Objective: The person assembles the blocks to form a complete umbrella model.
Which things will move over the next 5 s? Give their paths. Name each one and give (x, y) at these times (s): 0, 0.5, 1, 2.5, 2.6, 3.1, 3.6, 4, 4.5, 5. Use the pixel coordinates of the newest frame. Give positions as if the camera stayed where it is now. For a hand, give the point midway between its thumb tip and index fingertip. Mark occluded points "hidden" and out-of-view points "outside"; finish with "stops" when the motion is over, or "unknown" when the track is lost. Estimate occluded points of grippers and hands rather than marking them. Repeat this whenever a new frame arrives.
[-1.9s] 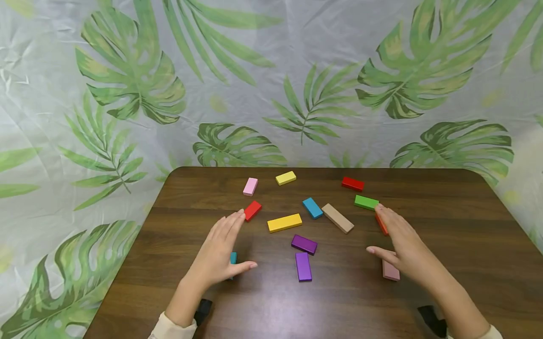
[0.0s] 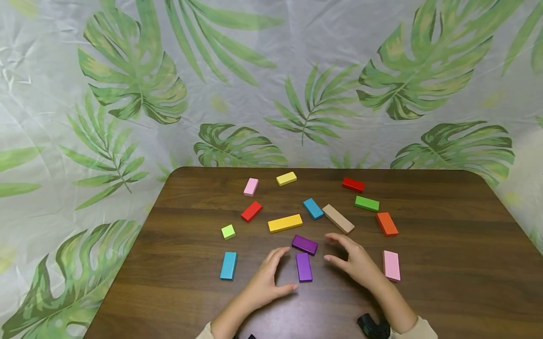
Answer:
left hand: (297, 264) (301, 266) (304, 266) (303, 268) (303, 268) (305, 270) (308, 269) stops
right hand: (328, 246) (320, 248) (318, 249) (315, 247) (316, 247) (318, 243) (317, 242) (318, 239) (315, 241) (313, 241)

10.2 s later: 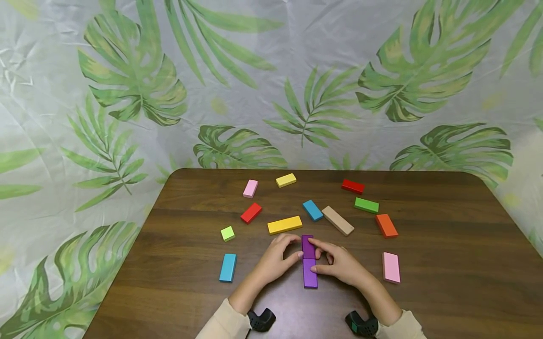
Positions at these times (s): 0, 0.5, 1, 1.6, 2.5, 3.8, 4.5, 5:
blue block: (312, 210) (312, 210) (312, 210) (312, 210) (312, 210) (307, 218) (306, 221) (306, 224)
long yellow block: (284, 225) (284, 223) (280, 214) (277, 207) stops
left hand: (305, 244) (304, 232) (302, 221) (307, 212) (313, 210) (307, 216) stops

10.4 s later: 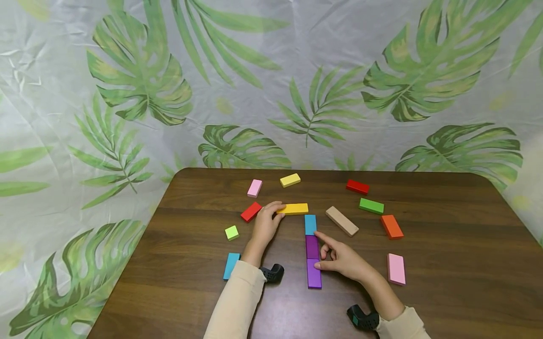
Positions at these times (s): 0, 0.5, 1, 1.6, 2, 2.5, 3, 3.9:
light purple block: (315, 274) (315, 274) (315, 274) (314, 274) (313, 277) (313, 280) (313, 284) (313, 286)

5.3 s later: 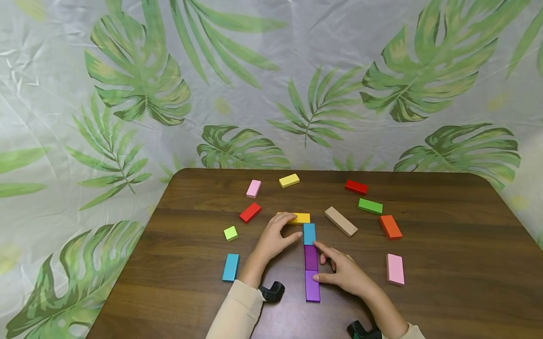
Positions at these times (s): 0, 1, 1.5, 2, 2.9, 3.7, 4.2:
left hand: (302, 224) (309, 235) unknown
right hand: (316, 257) (316, 256) (327, 242) (341, 230) (354, 228) stops

